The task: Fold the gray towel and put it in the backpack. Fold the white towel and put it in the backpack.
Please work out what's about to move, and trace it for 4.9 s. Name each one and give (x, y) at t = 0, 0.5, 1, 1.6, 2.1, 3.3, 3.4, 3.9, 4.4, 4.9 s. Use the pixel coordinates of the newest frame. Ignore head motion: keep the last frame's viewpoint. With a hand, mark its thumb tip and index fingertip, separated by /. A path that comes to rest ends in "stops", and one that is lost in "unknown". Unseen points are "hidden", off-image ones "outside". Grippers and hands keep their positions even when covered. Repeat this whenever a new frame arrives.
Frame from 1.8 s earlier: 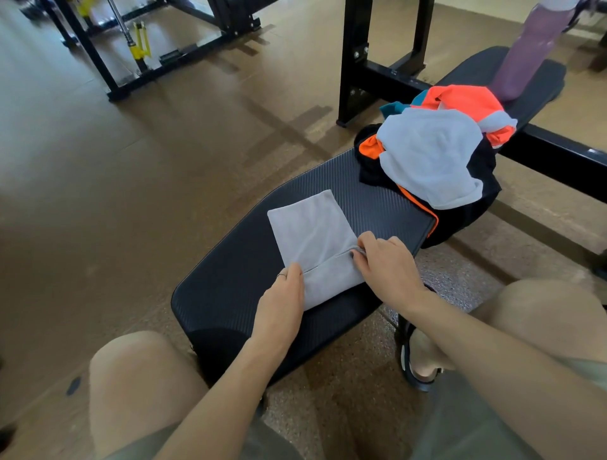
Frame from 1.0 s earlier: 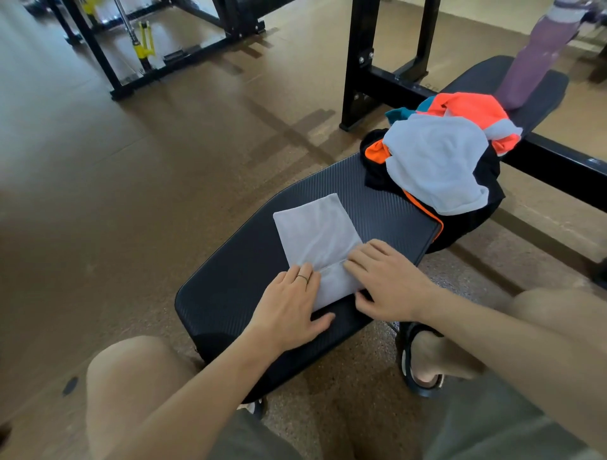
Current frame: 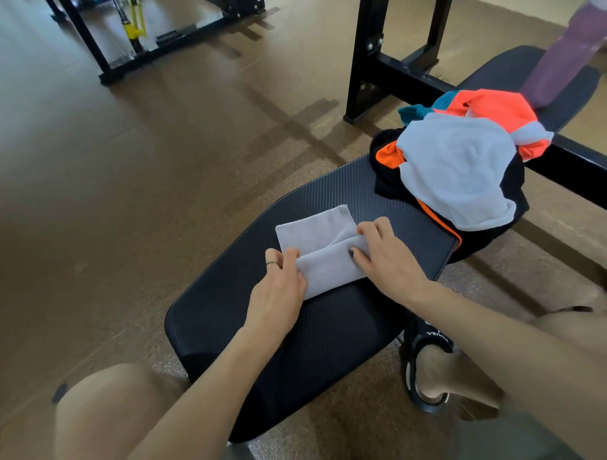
gray towel: (322, 251) (320, 238) (323, 238) (431, 284) outside hidden hidden hidden hidden hidden
white towel: (458, 169) (458, 169) (458, 169) (458, 169) (458, 169) (458, 169) (458, 169) (454, 163) (422, 193) (357, 301)
left hand: (288, 281)/(292, 267) (312, 272)/(303, 262) (302, 240)/(289, 237) (414, 272)/(407, 263) outside outside outside (432, 240)/(435, 208) (415, 230)/(399, 239) (337, 234)/(297, 261)
right hand: (357, 248)/(362, 240) (352, 261)/(346, 249) (340, 223)/(334, 205) (460, 307)/(417, 259) outside (606, 451)/(590, 434) (601, 410)/(591, 406) (475, 203)/(489, 193) (417, 201)/(429, 176) (387, 249)/(380, 248)

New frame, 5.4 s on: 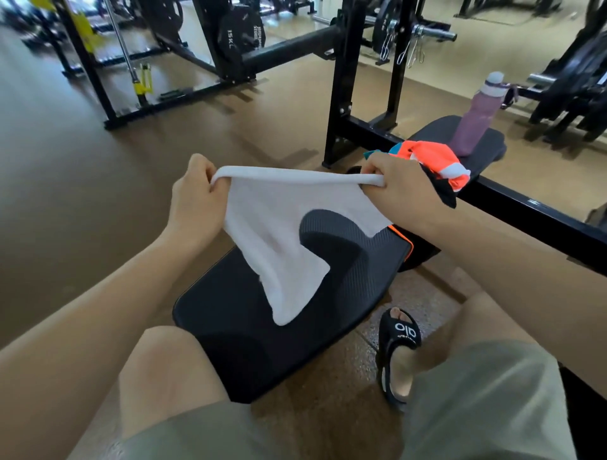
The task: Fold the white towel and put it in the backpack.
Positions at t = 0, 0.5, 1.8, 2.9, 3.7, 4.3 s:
white towel: (285, 223) (301, 267) (342, 268) (324, 273) (329, 252) (324, 250)
left hand: (219, 174)/(215, 182) (295, 207)/(281, 213) (335, 230)/(323, 239) (298, 245)/(280, 262) (280, 234)/(263, 257) (264, 223)/(266, 234)
right hand: (367, 179)/(365, 183) (310, 225)/(314, 221) (348, 191)/(331, 191) (373, 215)/(385, 219) (415, 190)/(417, 194) (413, 190)/(415, 189)

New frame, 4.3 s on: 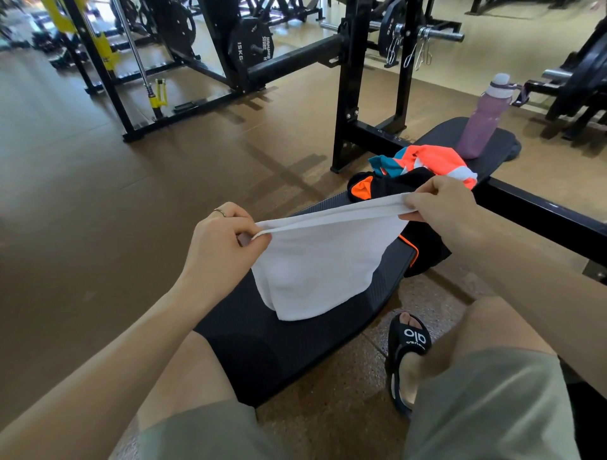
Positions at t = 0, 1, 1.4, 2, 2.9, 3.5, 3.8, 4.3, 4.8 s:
white towel: (322, 258) (315, 283) (321, 297) (329, 265) (333, 244) (316, 237) (313, 234) (307, 240) (296, 205)
left hand: (262, 234)/(264, 244) (322, 229)/(298, 216) (313, 241)/(304, 242) (303, 250)/(298, 258) (249, 254)/(235, 264) (236, 229)/(230, 237) (224, 215)/(223, 214) (221, 211)/(229, 208) (226, 225)/(222, 229)
right hand: (411, 197)/(412, 196) (323, 237)/(308, 212) (330, 226)/(318, 223) (339, 191)/(330, 195) (402, 162)/(395, 165) (416, 164)/(407, 166) (420, 166)/(412, 166) (408, 184)/(399, 184) (381, 198)/(377, 194)

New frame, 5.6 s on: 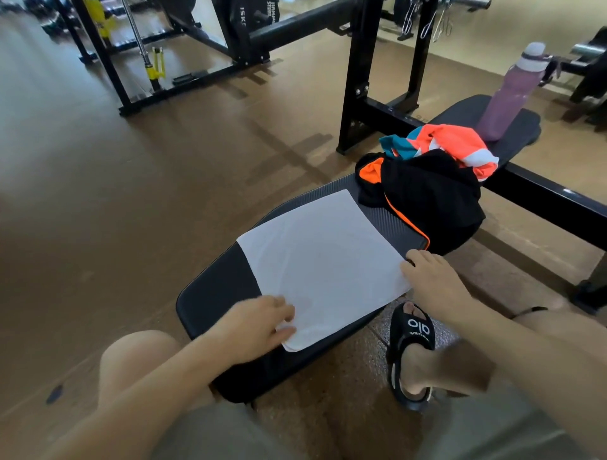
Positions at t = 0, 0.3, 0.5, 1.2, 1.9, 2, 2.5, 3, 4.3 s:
left hand: (296, 322)/(292, 317) (250, 249)/(245, 229) (244, 250)/(250, 240) (234, 241)/(243, 237) (235, 241)/(243, 237) (235, 240)/(241, 238) (315, 301)/(313, 252) (313, 314)/(312, 254) (232, 235)/(233, 231)
right hand: (425, 293)/(411, 279) (334, 267)/(335, 238) (350, 275)/(357, 249) (291, 362)/(287, 349) (293, 373)/(285, 358) (292, 371)/(285, 360) (333, 261)/(337, 237) (329, 218)/(334, 199) (286, 348)/(278, 339)

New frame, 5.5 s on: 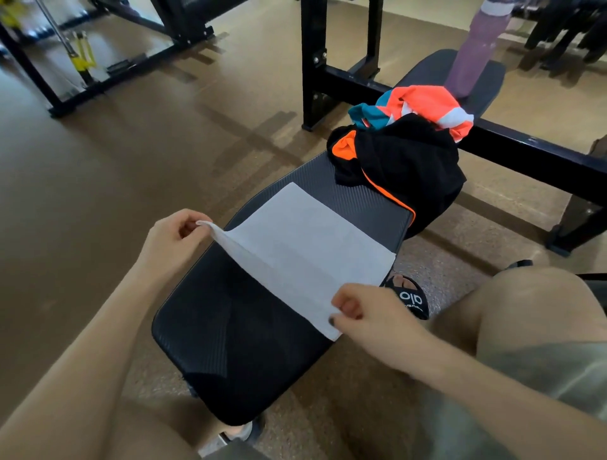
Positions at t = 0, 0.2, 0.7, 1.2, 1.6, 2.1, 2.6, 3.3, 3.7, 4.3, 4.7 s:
white towel: (303, 254) (309, 248) (323, 246) (326, 244) (327, 242) (328, 242) (331, 240) (326, 242) (322, 250) (320, 245) (314, 242)
left hand: (207, 226)/(213, 225) (245, 190)/(251, 193) (287, 181)/(286, 186) (291, 180)/(290, 187) (292, 179)/(288, 186) (292, 177)/(287, 184) (346, 224)/(348, 207) (349, 335)/(341, 297) (337, 319)/(336, 311) (312, 279)/(313, 283) (298, 268)/(303, 276)
right hand: (331, 315)/(335, 310) (361, 267)/(365, 267) (382, 254)/(385, 256) (390, 248)/(392, 252) (395, 242)/(396, 247) (394, 242)/(396, 246) (366, 248)/(367, 222) (371, 278)/(376, 253) (372, 325)/(346, 284) (358, 267)/(359, 273) (345, 247)/(361, 253)

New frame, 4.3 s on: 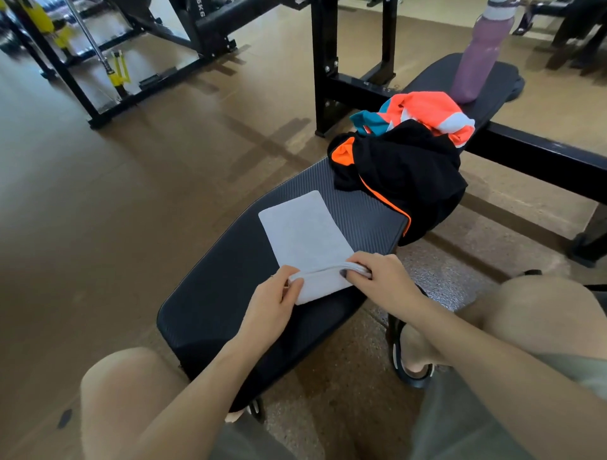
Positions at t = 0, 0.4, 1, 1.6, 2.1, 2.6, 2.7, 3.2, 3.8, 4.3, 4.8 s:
white towel: (309, 247) (306, 244) (305, 243) (302, 238) (300, 226) (298, 226) (297, 224) (296, 219) (297, 226) (326, 257) (551, 273)
left hand: (300, 279)/(301, 283) (288, 268)/(294, 276) (287, 273)/(286, 264) (299, 290)/(294, 271) (278, 241)/(277, 249) (276, 248)/(279, 230) (276, 257)/(286, 239) (281, 242)/(275, 237) (280, 226)/(274, 225) (305, 248)/(305, 248) (514, 260)/(530, 236)
right hand: (345, 269)/(346, 275) (336, 250)/(351, 256) (344, 247)/(350, 243) (343, 256)/(335, 250) (325, 219)/(331, 218) (324, 217)/(332, 213) (326, 220)/(327, 216) (319, 228)/(311, 219) (313, 213)/(315, 207) (345, 260)/(340, 223) (566, 290)/(563, 263)

